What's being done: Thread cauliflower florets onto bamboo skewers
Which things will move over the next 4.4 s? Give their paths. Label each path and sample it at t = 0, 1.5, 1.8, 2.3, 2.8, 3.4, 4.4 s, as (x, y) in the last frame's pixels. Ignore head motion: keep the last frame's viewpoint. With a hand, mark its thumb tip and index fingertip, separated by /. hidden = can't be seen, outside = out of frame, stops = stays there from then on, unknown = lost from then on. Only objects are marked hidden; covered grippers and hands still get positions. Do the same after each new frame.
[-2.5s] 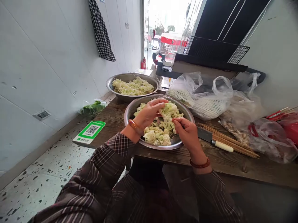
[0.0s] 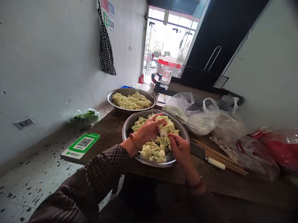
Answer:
bamboo skewer with cauliflower: (166, 131) (180, 131) (180, 129) (178, 130) (171, 130) hidden (165, 134)
large green-stemmed cauliflower floret: (162, 122) (180, 122) (180, 121) (178, 122) (169, 123) hidden (163, 128)
small cauliflower floret: hidden hidden (147, 123) (159, 112) (163, 113) (156, 119) (159, 114)
left hand: (167, 119)/(165, 117) (159, 120)/(158, 120) (146, 127)/(148, 125) (159, 117)/(158, 112) (164, 113)/(164, 111) (157, 115)/(152, 118) (157, 115)/(155, 118)
right hand: (171, 137)/(166, 135) (182, 133)/(177, 133) (182, 134)/(176, 133) (181, 134)/(174, 132) (173, 134)/(167, 134) unknown

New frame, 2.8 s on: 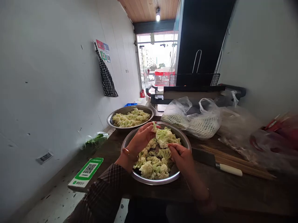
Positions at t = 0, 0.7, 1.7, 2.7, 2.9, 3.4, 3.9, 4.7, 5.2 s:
bamboo skewer with cauliflower: (167, 142) hidden (163, 148) (165, 147) (165, 147) (165, 147) (165, 148) (168, 146) (164, 146)
large green-stemmed cauliflower floret: (165, 136) hidden (159, 142) (161, 142) (161, 142) (162, 142) (162, 142) (165, 140) (162, 140)
small cauliflower floret: (156, 127) (151, 134) (153, 129) (155, 129) (155, 129) (155, 129) (156, 130) (161, 133) (158, 132)
left hand: (155, 128)/(157, 124) (150, 130)/(147, 133) (151, 130)/(150, 133) (152, 130)/(151, 132) (152, 130)/(151, 132) (153, 130)/(153, 133) (153, 131)/(153, 133) (158, 133)/(159, 137) (157, 131)/(159, 136)

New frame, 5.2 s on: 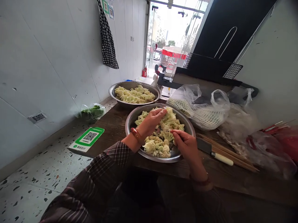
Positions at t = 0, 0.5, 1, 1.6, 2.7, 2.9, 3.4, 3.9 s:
bamboo skewer with cauliflower: (170, 127) (172, 128) (172, 126) (170, 124) (176, 127) (178, 128) (182, 126) (190, 127)
large green-stemmed cauliflower floret: (169, 121) (171, 122) (172, 119) (169, 116) (176, 120) (178, 122) (181, 121) (189, 120)
small cauliflower floret: (169, 112) (173, 115) (172, 112) (172, 110) (179, 111) (183, 116) (183, 114) (191, 115)
left hand: (169, 111)/(169, 117) (174, 113)/(167, 122) (176, 116)/(174, 111) (179, 119)/(174, 110) (180, 110)/(176, 113) (183, 114)/(179, 118) (172, 103)/(171, 106) (169, 113)/(169, 114)
right hand: (173, 133)/(169, 132) (175, 133)/(171, 136) (176, 130)/(172, 133) (175, 134)/(168, 129) (179, 132)/(171, 134) (180, 133)/(172, 134) (184, 131)/(176, 132) (191, 131)/(186, 131)

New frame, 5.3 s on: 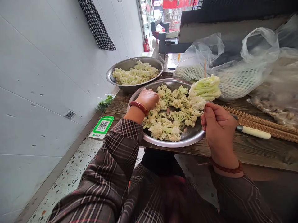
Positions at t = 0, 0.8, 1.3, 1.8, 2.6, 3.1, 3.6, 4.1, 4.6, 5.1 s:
bamboo skewer with cauliflower: (205, 101) (205, 101) (203, 103) (196, 104) (185, 106) (185, 106) (185, 106) (184, 107) stops
large green-stemmed cauliflower floret: (205, 91) (205, 91) (204, 93) (195, 96) (183, 100) (183, 99) (183, 99) (181, 100) stops
small cauliflower floret: (209, 82) (209, 82) (208, 84) (197, 88) (183, 92) (183, 93) (183, 92) (181, 93) stops
small cauliflower floret: hidden hidden (147, 100) (168, 83) (173, 75) (174, 78) (175, 78) (169, 76) (169, 74) (167, 73)
left hand: (155, 105)/(156, 105) (149, 99)/(151, 98) (144, 102)/(147, 100) (171, 79)/(165, 79) (169, 79)/(168, 78) (175, 84)/(171, 78) (174, 85)/(177, 73) (168, 77)/(168, 78) (166, 77)/(164, 76) (164, 77)/(162, 76)

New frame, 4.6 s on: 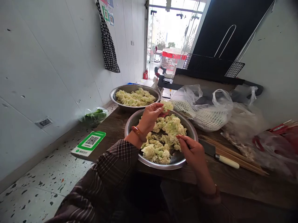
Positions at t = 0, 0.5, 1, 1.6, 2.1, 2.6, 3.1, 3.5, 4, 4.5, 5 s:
small cauliflower floret: (168, 107) (167, 105) (167, 107) (168, 109) (168, 110) (167, 111) (168, 111) (176, 115) (176, 115) (177, 115) (172, 112)
left hand: (165, 108)/(163, 107) (164, 107)/(163, 107) (165, 108)/(162, 108) (165, 112)/(165, 111) (166, 112)/(164, 112) (166, 113)/(164, 114) (168, 115)/(166, 116) (174, 116)/(173, 119) (177, 118)/(171, 124) (179, 118)/(175, 123) (178, 121)/(176, 116)

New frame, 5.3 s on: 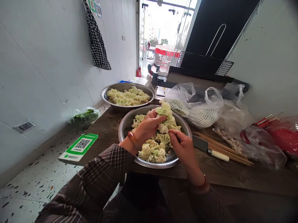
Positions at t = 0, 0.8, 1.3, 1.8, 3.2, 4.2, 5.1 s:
bamboo skewer with cauliflower: (168, 127) (171, 129) (169, 131) (171, 129) (172, 128) (169, 130) (181, 127)
large green-stemmed cauliflower floret: (167, 121) (170, 123) (167, 125) (169, 123) (170, 122) (167, 124) (180, 119)
small cauliflower floret: (168, 116) (170, 118) (167, 120) (170, 117) (171, 117) (167, 118) (181, 113)
small cauliflower floret: (164, 109) (166, 112) (165, 112) (167, 110) (168, 111) (165, 111) (182, 107)
left hand: (170, 117)/(168, 112) (173, 120)/(171, 116) (166, 112)/(162, 119) (167, 112)/(168, 114) (173, 120)/(171, 115) (164, 112)/(162, 116) (161, 111)/(162, 113)
right hand: (170, 133)/(166, 133) (173, 134)/(169, 137) (170, 136)/(167, 138) (172, 134)/(169, 138) (175, 134)/(171, 136) (172, 136)/(169, 138) (181, 131)/(178, 134)

